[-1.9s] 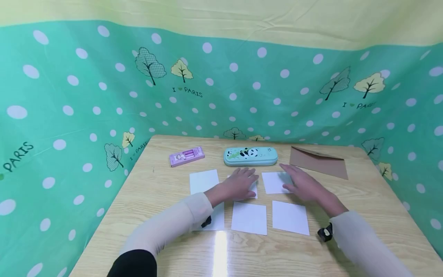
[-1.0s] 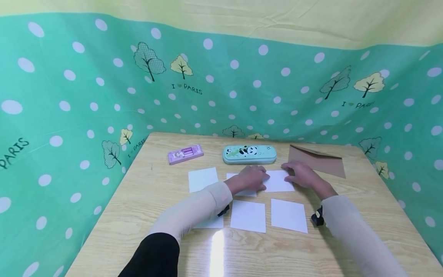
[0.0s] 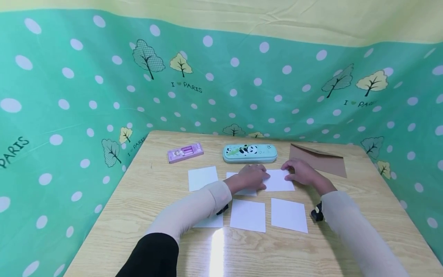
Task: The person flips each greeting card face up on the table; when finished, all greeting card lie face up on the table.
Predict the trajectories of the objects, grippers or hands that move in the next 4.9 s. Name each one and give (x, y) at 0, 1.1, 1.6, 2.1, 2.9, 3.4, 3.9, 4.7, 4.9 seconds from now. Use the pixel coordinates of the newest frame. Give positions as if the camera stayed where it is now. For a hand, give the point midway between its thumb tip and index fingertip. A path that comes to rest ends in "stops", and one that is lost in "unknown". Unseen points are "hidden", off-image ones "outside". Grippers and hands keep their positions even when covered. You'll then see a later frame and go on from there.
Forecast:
sunflower greeting card: (279, 180) (281, 179) (283, 174) (284, 173) (289, 178) (290, 180) stops
right hand: (282, 175) (289, 172) (294, 176) (295, 176) (299, 180) (301, 182) (303, 184) (300, 205) (298, 208)

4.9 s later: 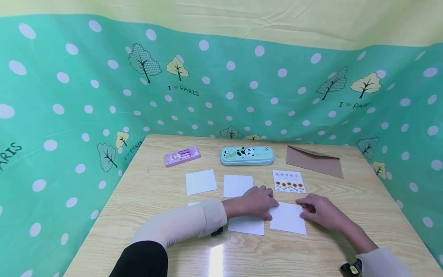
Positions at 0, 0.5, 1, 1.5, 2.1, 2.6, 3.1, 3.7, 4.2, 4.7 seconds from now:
sunflower greeting card: (287, 218) (287, 218) (288, 218) (288, 218) (293, 210) (294, 203) (298, 206) (300, 210) stops
left hand: (274, 215) (275, 215) (274, 215) (274, 214) (275, 202) (280, 202) (284, 207) (283, 217) (282, 218) (282, 212)
right hand: (296, 209) (297, 211) (298, 212) (297, 211) (305, 206) (311, 203) (308, 205) (309, 210) (307, 212) (308, 208)

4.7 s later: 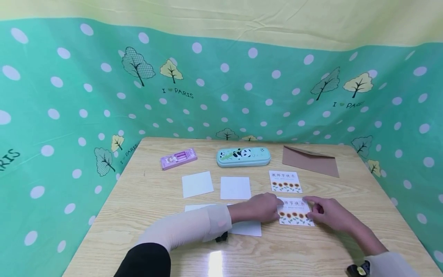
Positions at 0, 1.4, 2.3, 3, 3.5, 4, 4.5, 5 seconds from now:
pink carnation greeting card: (235, 188) (235, 188) (236, 188) (237, 187) (240, 181) (245, 175) (250, 177) (250, 181)
left hand: (279, 213) (223, 187) (223, 188) (224, 185) (225, 177) (229, 177) (235, 177) (238, 182)
right hand: (304, 208) (247, 184) (246, 183) (247, 182) (251, 180) (258, 175) (259, 177) (257, 180)

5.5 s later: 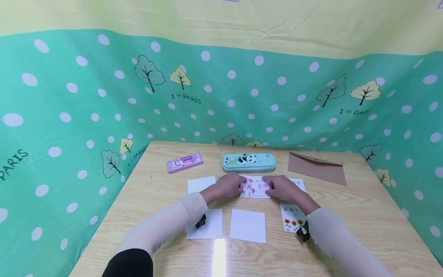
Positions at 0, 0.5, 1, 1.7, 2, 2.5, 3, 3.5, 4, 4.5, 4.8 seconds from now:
plum blossom greeting card: (248, 225) (248, 225) (248, 225) (248, 225) (248, 225) (248, 225) (248, 225) (248, 225) (248, 227) (249, 225) (254, 212)
left hand: (243, 187) (243, 188) (244, 187) (238, 201) (237, 214) (237, 220) (240, 221) (240, 222) (239, 222) (238, 217) (237, 210)
right hand: (262, 186) (262, 187) (262, 187) (263, 204) (260, 213) (259, 219) (259, 219) (259, 220) (257, 219) (259, 218) (264, 214)

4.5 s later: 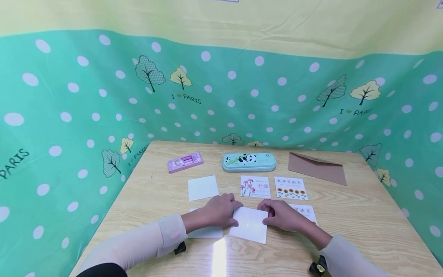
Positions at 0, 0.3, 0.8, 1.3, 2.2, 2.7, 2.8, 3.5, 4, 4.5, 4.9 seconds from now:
plum blossom greeting card: (249, 225) (254, 212) (260, 200) (264, 208) (261, 214) (262, 214) (261, 214) (255, 213) stops
left hand: (238, 216) (237, 210) (242, 204) (246, 202) (246, 211) (246, 211) (246, 211) (231, 198) (201, 188) (187, 195) (189, 195)
right hand: (259, 218) (263, 214) (271, 203) (270, 209) (267, 214) (267, 215) (267, 215) (256, 200) (228, 187) (211, 182) (212, 182)

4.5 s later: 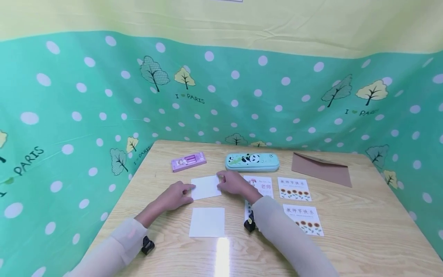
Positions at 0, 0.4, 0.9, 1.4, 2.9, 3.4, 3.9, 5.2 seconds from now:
greeting card with red calligraphy: (206, 187) (206, 187) (206, 187) (206, 187) (218, 182) (221, 184) stops
left hand: (190, 194) (192, 194) (192, 194) (193, 193) (200, 180) (208, 183) stops
right hand: (214, 181) (215, 181) (214, 182) (215, 182) (228, 180) (230, 182) stops

